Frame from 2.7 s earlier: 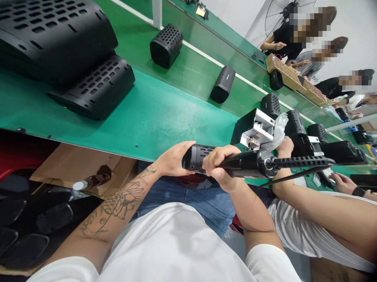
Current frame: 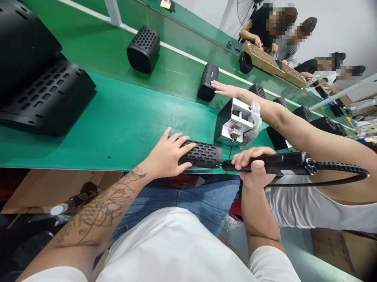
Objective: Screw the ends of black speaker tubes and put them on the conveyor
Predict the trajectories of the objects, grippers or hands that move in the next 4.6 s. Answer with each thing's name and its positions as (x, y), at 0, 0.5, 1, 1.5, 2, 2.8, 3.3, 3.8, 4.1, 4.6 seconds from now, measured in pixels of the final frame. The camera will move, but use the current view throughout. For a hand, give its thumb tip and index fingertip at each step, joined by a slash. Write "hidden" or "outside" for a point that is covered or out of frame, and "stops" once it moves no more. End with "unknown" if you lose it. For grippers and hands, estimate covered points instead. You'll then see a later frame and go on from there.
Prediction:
black electric screwdriver: (272, 164) (263, 155) (256, 159) (290, 135) (269, 125) (238, 155) (232, 158) (279, 120) (270, 125) (228, 165)
left hand: (189, 162)/(196, 147) (189, 162)/(194, 147) (189, 162)/(194, 147) (192, 163)/(194, 149) (176, 170)/(170, 138) (178, 171)/(173, 139) (179, 171)/(174, 140) (178, 169)/(172, 141) (177, 169)/(172, 140) (180, 172)/(174, 141)
right hand: (256, 161)/(253, 158) (239, 156)/(244, 156) (232, 166)/(239, 163) (279, 128)/(274, 131) (264, 115)/(261, 123) (219, 165)/(221, 157) (209, 174)/(216, 164) (266, 109)/(262, 114) (265, 113)/(261, 122) (206, 183)/(207, 167)

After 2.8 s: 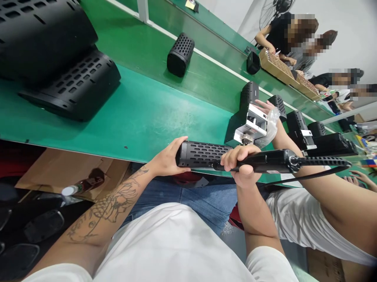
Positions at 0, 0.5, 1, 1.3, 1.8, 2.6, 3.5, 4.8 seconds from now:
black electric screwdriver: (262, 161) (256, 163) (303, 132) (288, 135) (263, 170) (222, 164) (250, 173) (285, 133)
black perforated speaker tube: (205, 155) (205, 155) (206, 154) (206, 154) (205, 156) (202, 156) (203, 70) (222, 77)
black perforated speaker tube: (44, 38) (44, 38) (44, 38) (44, 38) (44, 38) (44, 38) (44, 38) (212, 157)
left hand: (189, 168)/(188, 137) (189, 168)/(188, 138) (188, 167)/(187, 138) (188, 167)/(186, 138) (190, 169)/(188, 138) (192, 170)/(190, 140) (206, 58)/(200, 61) (190, 165)/(209, 154)
right hand: (245, 168)/(242, 161) (234, 175)/(235, 166) (292, 120)/(284, 124) (286, 123)/(279, 132) (245, 184)/(235, 169) (183, 183)/(195, 168) (256, 178)/(241, 172) (283, 122)/(275, 128)

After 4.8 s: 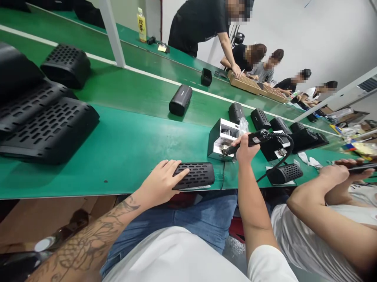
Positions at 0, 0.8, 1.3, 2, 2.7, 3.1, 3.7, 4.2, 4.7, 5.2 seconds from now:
black electric screwdriver: (250, 140) (247, 177) (241, 177) (249, 138) (228, 180) (217, 176) (253, 151) (249, 143) (201, 177) (186, 179)
left hand: (174, 186)/(190, 171) (172, 190)/(166, 162) (173, 190)/(165, 161) (173, 191)/(165, 160) (175, 193)/(166, 159) (176, 193)/(167, 160) (175, 193)/(167, 160) (173, 192)/(165, 158) (176, 193)/(169, 161) (176, 194)/(169, 161)
right hand: (245, 131)/(243, 137) (240, 182)/(234, 176) (225, 183)/(227, 180) (244, 131)/(243, 137) (216, 189)/(214, 183) (197, 184)/(206, 181) (243, 144)/(242, 146) (244, 134)/(244, 141) (175, 197)/(179, 180) (151, 207)/(168, 191)

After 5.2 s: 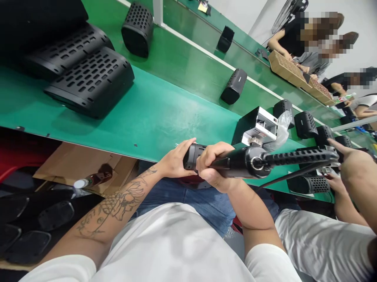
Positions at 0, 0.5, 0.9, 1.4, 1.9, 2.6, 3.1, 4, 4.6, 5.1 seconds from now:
black electric screwdriver: (231, 163) (230, 168) (315, 136) (308, 148) (301, 170) (293, 169) (293, 169) (298, 140) (291, 172) (268, 169)
black perforated speaker tube: (208, 158) (208, 160) (218, 169) (215, 157) (214, 154) (214, 155) (214, 155) (209, 157) stops
left hand: (197, 174)/(195, 140) (198, 171)/(191, 143) (198, 201)/(215, 198) (213, 172)/(220, 144) (208, 167)/(219, 145) (209, 167)/(219, 145) (208, 167)/(218, 145) (192, 169)/(191, 136) stops
right hand: (196, 183)/(204, 170) (204, 190)/(211, 172) (310, 121)/(303, 129) (309, 136)/(297, 143) (286, 163)/(283, 165) (275, 169)/(274, 166) (289, 174)/(280, 169) (292, 128)/(288, 133) (268, 172)/(263, 170) (237, 173)/(243, 172)

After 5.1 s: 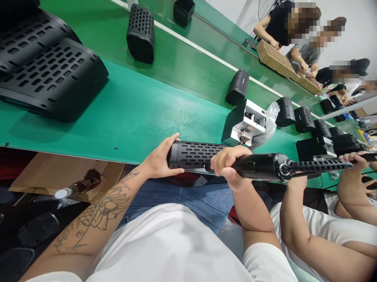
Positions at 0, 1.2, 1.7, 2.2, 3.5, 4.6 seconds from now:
black electric screwdriver: (250, 165) (296, 145) (233, 154) (208, 158) (285, 126) (302, 170)
black perforated speaker tube: (199, 156) (200, 156) (195, 156) (196, 155) (214, 67) (228, 81)
black perforated speaker tube: (141, 34) (141, 34) (141, 34) (141, 34) (141, 34) (186, 63)
left hand: (182, 169)/(178, 133) (181, 170)/(177, 134) (184, 168)/(178, 135) (182, 167)/(178, 136) (216, 55)/(213, 65) (169, 96)/(150, 77)
right hand: (218, 173)/(227, 170) (292, 131)/(284, 138) unknown

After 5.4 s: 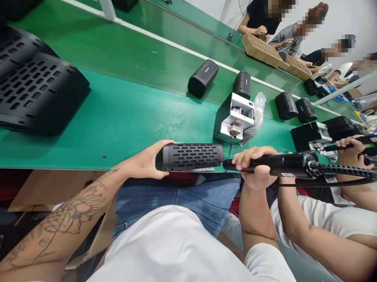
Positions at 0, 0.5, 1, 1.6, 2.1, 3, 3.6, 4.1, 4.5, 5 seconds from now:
black electric screwdriver: (272, 165) (266, 158) (265, 167) (285, 148) (269, 120) (234, 165) (255, 153) (269, 120) (246, 166) (197, 165)
right hand: (262, 168)/(253, 160) (254, 163)/(251, 160) (248, 179)/(248, 169) (275, 155)/(263, 150) (264, 110)/(260, 118) (206, 176)/(217, 169) (241, 151)/(240, 149) (259, 110)/(258, 118) (236, 180)/(231, 165) (171, 184)/(184, 162)

